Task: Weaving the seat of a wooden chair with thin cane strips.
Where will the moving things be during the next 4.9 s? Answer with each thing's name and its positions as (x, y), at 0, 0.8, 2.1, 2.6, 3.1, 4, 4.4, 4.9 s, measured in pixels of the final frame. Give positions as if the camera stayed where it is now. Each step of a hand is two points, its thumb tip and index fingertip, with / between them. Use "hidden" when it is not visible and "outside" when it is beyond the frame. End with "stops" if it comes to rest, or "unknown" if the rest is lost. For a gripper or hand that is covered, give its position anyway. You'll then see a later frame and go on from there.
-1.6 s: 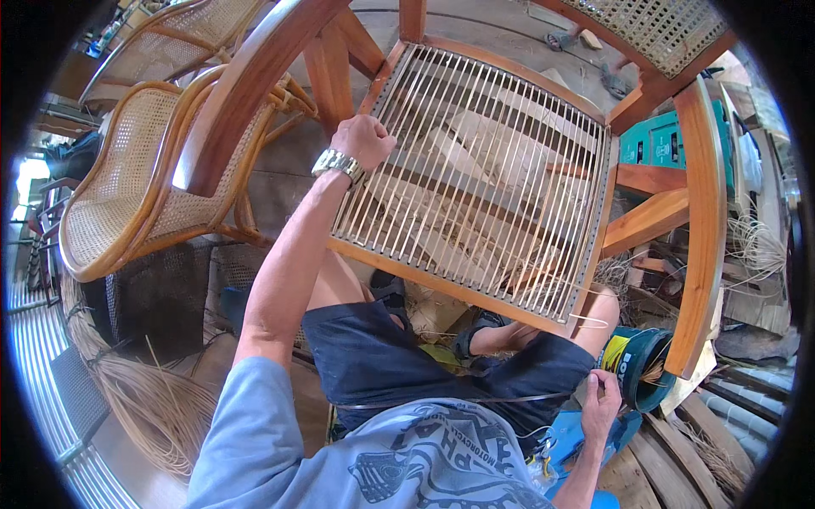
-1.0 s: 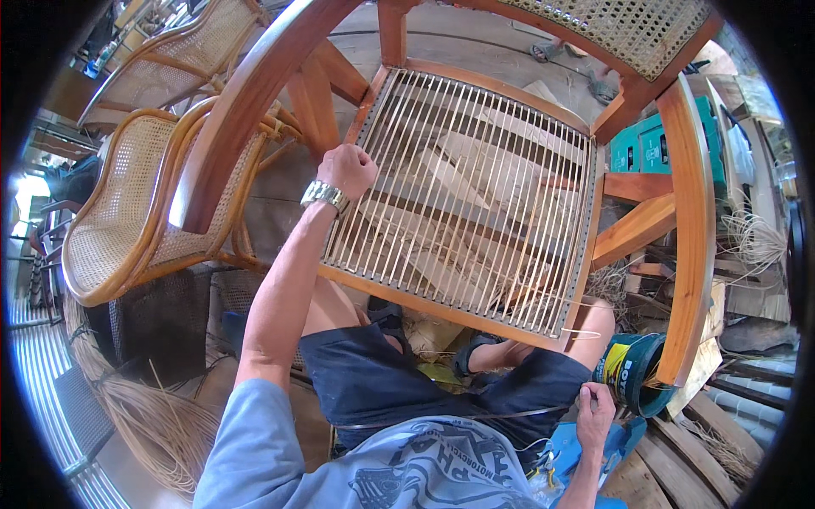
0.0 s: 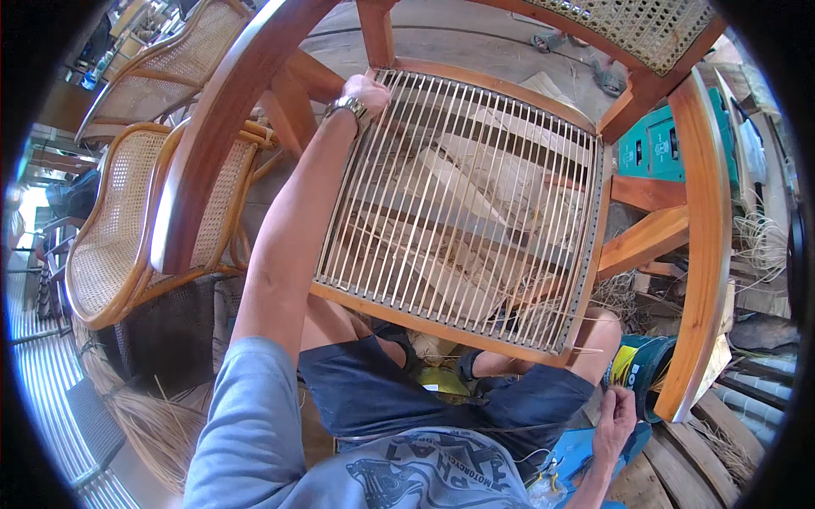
long thin cane strip: (363, 140) (395, 131) (390, 135) (391, 137) (375, 177) (381, 208) (371, 201) (354, 206)
left hand: (389, 98)/(387, 99) (406, 92)/(399, 88) (400, 85)/(389, 85) (398, 87)/(388, 82) (393, 122)/(387, 127) (363, 160)/(354, 163) (374, 167)/(353, 173) (346, 242)/(342, 246)
right hand: (610, 395)/(609, 394) (448, 84)/(445, 60) (412, 91)/(408, 70) (412, 92)/(410, 72) (415, 90)/(413, 70) (432, 79)/(416, 61) (421, 87)/(413, 67) (423, 84)/(413, 64)

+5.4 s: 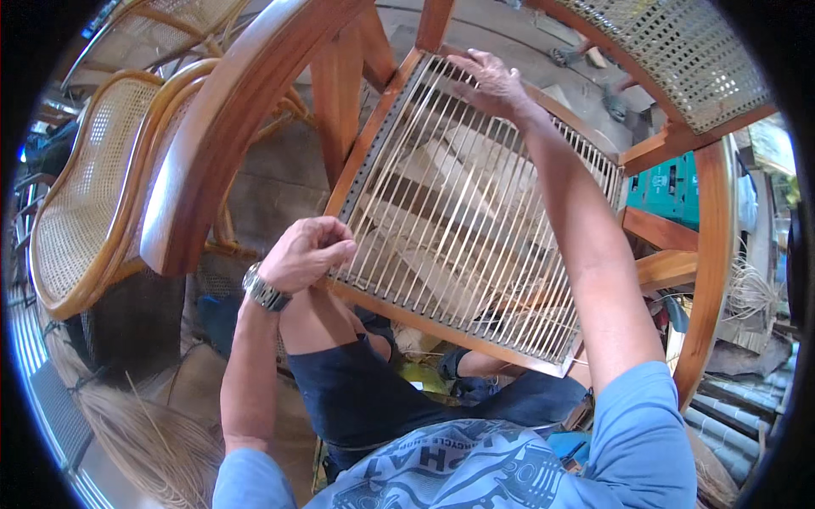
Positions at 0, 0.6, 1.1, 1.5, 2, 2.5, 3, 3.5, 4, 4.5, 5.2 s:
long thin cane strip: (388, 165) (391, 158) (372, 175) (348, 238) (350, 251) stops
left hand: (358, 248)/(350, 249) (355, 245)/(348, 250) (349, 233)/(348, 233) (349, 254)/(354, 247) (353, 268)/(353, 257) (354, 275)/(343, 258) (349, 270)/(344, 260) (351, 269)/(349, 262) (354, 262)/(346, 253) (356, 273)/(350, 261) (347, 268)/(344, 260)
right hand: (448, 87)/(451, 58) (452, 85)/(453, 58) (437, 75)/(433, 50) (354, 232)/(347, 218) (353, 254)/(364, 250) (359, 252)/(366, 248) (359, 259)/(365, 254) (365, 253)/(369, 250) (360, 252)/(363, 249) (360, 250)/(362, 248) (358, 261)/(359, 256)

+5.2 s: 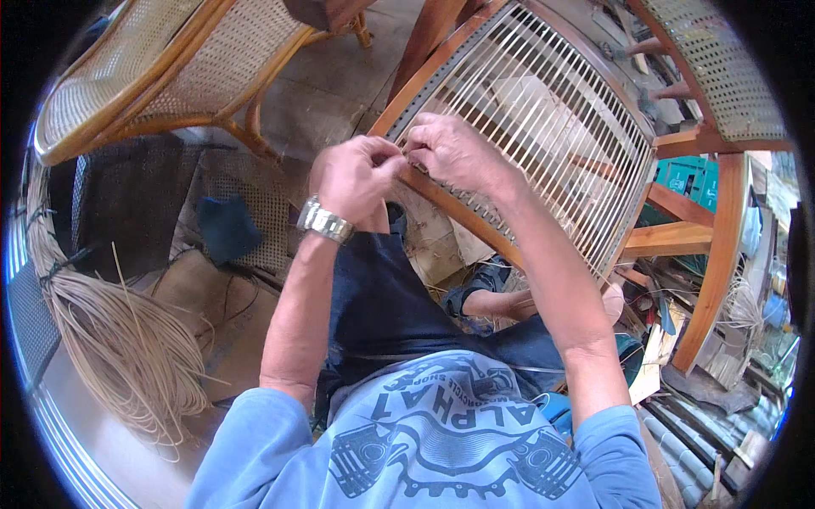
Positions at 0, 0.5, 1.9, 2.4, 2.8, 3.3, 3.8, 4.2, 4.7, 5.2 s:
long thin cane strip: (407, 148) (440, 110) (436, 118) (427, 122) (426, 127) (431, 130) (428, 128) (431, 134) (426, 143) (422, 143)
left hand: (400, 159)/(396, 153) (457, 104)/(439, 98) (431, 117)/(422, 119) (442, 111)/(431, 113) (446, 113)/(433, 116) (438, 125)/(430, 120) (432, 129)/(423, 120) (430, 135)/(421, 126) (423, 137)/(413, 132) (421, 138)/(410, 136)
right hand: (413, 154)/(412, 152) (409, 146)/(408, 142) (420, 152)/(420, 152) (433, 148)/(431, 143) (419, 146)/(416, 148) (419, 151)/(418, 145) (421, 150)/(419, 145) (414, 187)/(416, 161) (403, 190)/(410, 151) (404, 191)/(405, 149)

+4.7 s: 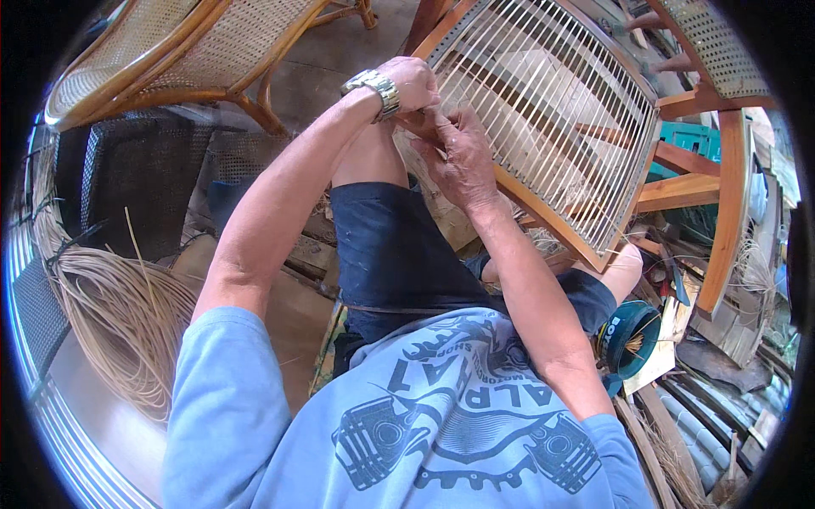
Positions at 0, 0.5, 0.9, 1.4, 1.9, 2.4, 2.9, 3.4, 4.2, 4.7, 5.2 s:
left hand: (435, 98)/(425, 94) (434, 99)/(423, 99) (433, 87)/(420, 90) (435, 92)/(422, 91) (433, 94)/(418, 90) (423, 100)/(413, 67) (421, 106)/(410, 93) (392, 93)/(382, 81) (358, 60)/(351, 50) (354, 55)/(348, 44) (353, 58)/(345, 50)
right hand: (421, 145)/(425, 107) (421, 146)/(420, 104) (422, 145)/(418, 114) (419, 143)/(419, 107) (421, 142)/(416, 116) (426, 135)/(422, 116) (426, 136)/(423, 113) (605, 333)/(611, 318) (526, 413)/(525, 413) (524, 380)/(532, 379) (518, 369)/(521, 366)

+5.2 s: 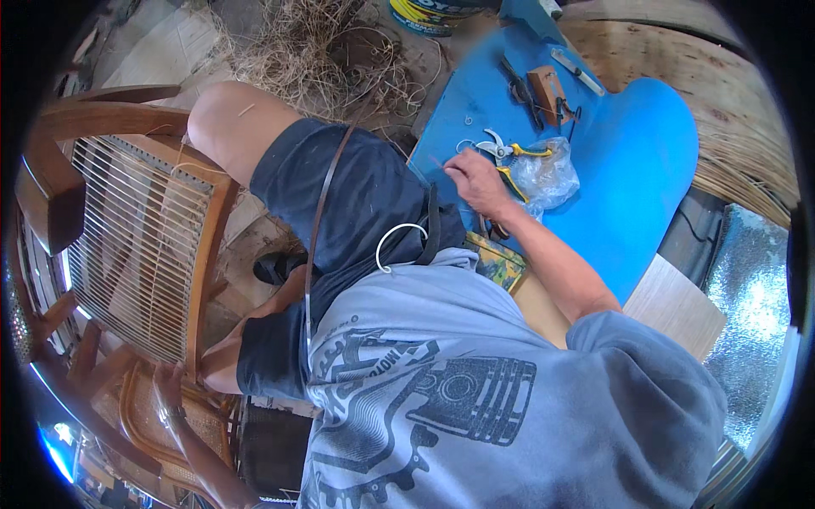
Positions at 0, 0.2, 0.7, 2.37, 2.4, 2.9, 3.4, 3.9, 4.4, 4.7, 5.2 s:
short cane peg: (444, 167) (461, 148) (501, 129) hidden hidden hidden hidden hidden hidden hidden hidden
left hand: (176, 365)/(174, 372) (176, 367)/(172, 374) (174, 368)/(169, 374) (186, 357)/(182, 363) (186, 357)/(182, 363) (187, 357)/(182, 363) (187, 358)/(184, 363) (183, 356)/(178, 362) (186, 355)/(181, 359) stops
right hand: (449, 174)/(446, 167) (465, 160)/(460, 162) (504, 142)/(505, 140) (533, 120)/(532, 112) (533, 122)/(533, 114) (463, 93)/(459, 86) (374, 96)/(373, 85) (414, 173)/(414, 155) (377, 136)/(369, 127) (385, 133)/(379, 123) (373, 127)/(381, 107)

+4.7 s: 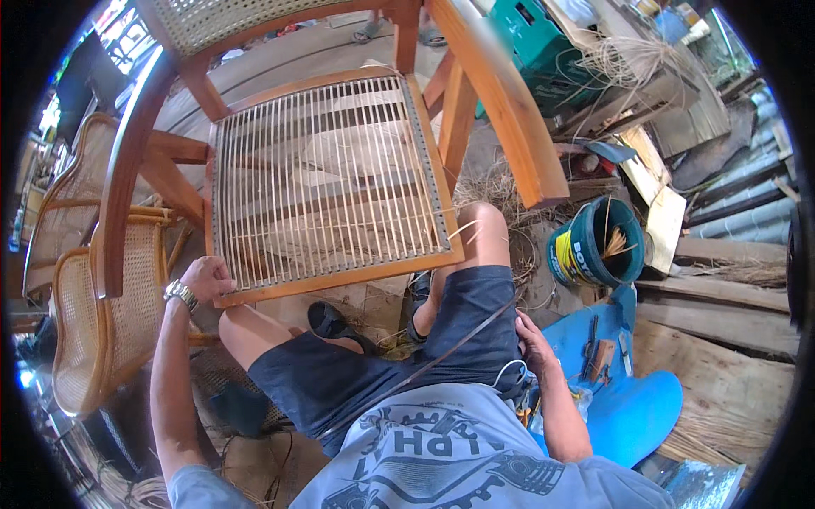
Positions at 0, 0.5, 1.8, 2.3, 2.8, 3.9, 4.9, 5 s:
long thin cane strip: (227, 258) (229, 260) (234, 264) (231, 260) (230, 262) (243, 256) stops
left hand: (231, 287)/(220, 284) (232, 288)/(222, 283) (234, 286)/(225, 284) (230, 281)/(221, 279) (229, 281)/(220, 279) (247, 277)/(239, 270) stops
right hand: (517, 319)/(510, 310) (524, 312)/(528, 304) (439, 216)/(439, 208) (460, 261)/(460, 246) (447, 250)/(449, 243) (247, 282)/(252, 279) stops

